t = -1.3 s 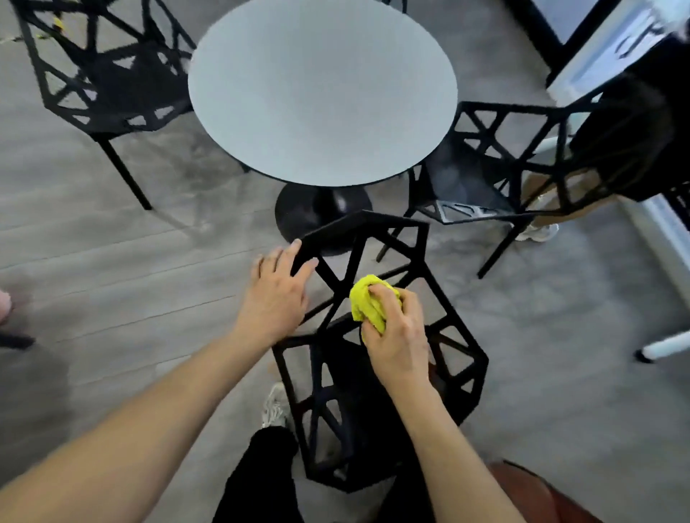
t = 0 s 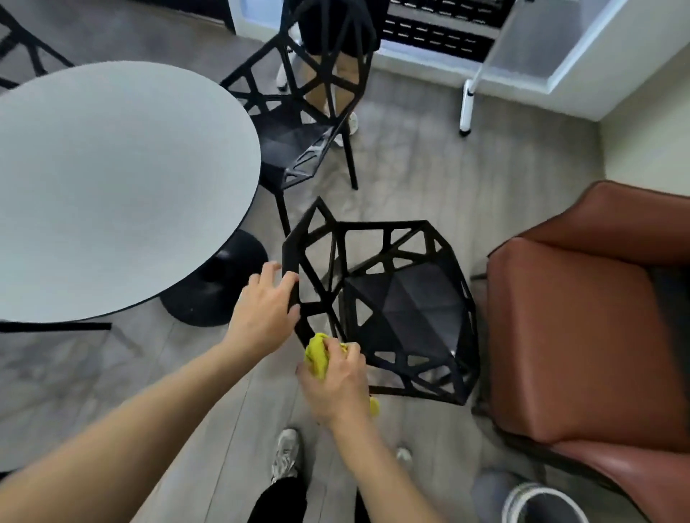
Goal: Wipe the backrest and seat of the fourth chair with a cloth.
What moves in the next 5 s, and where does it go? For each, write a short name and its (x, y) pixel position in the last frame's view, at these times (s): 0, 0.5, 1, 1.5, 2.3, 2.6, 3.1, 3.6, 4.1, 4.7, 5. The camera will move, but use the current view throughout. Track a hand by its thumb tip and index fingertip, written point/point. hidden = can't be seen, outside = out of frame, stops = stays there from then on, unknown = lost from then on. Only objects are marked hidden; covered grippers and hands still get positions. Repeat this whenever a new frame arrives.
black lattice chair: (377, 307) (385, 308) (371, 328) (330, 366) (321, 368) (317, 358) (319, 334) stops
yellow cloth: (321, 356) (335, 366) (383, 450) (436, 491) (468, 384) (455, 367) (437, 484) outside outside outside outside
left hand: (295, 306)/(293, 279) (314, 282)/(312, 270) (306, 375)/(293, 356) outside/(295, 513) outside/(395, 522) (417, 490)/(381, 479) outside/(367, 498) outside outside outside outside
right hand: (300, 362)/(322, 341) (316, 371)/(324, 345) (355, 471)/(359, 444) outside (491, 413)/(470, 412) (466, 381)/(441, 376) (420, 498)/(417, 511) outside outside outside outside

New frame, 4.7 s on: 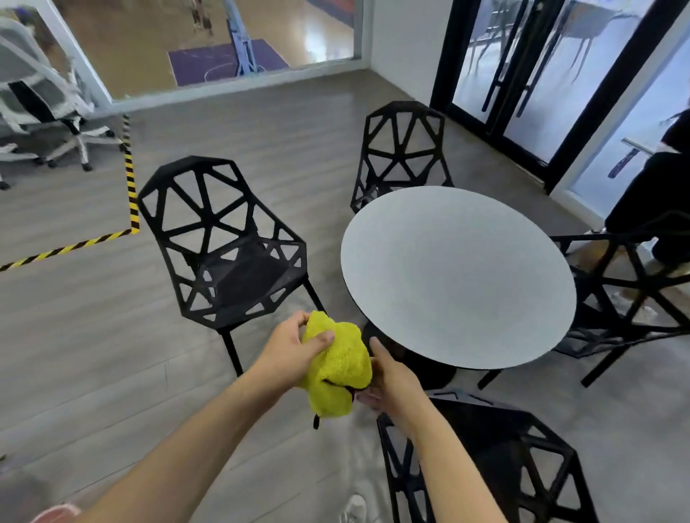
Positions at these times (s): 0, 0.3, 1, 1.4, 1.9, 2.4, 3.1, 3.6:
yellow cloth: (336, 364) (334, 318) (327, 230) (341, 228) (365, 217) (400, 209) (393, 243) (386, 248)
left hand: (332, 331)/(326, 323) (324, 298)/(314, 294) (327, 217)/(343, 198) (328, 212)/(339, 203) (359, 200)/(359, 195) (366, 214)/(374, 209) (382, 227)/(387, 221) (366, 243)/(380, 238)
right hand: (368, 341)/(352, 366) (388, 280)/(389, 281) (327, 255)/(340, 234) (379, 242)/(371, 227) (408, 224)/(406, 217) (416, 228)/(417, 224) (413, 249)/(422, 242) (382, 262)/(392, 253)

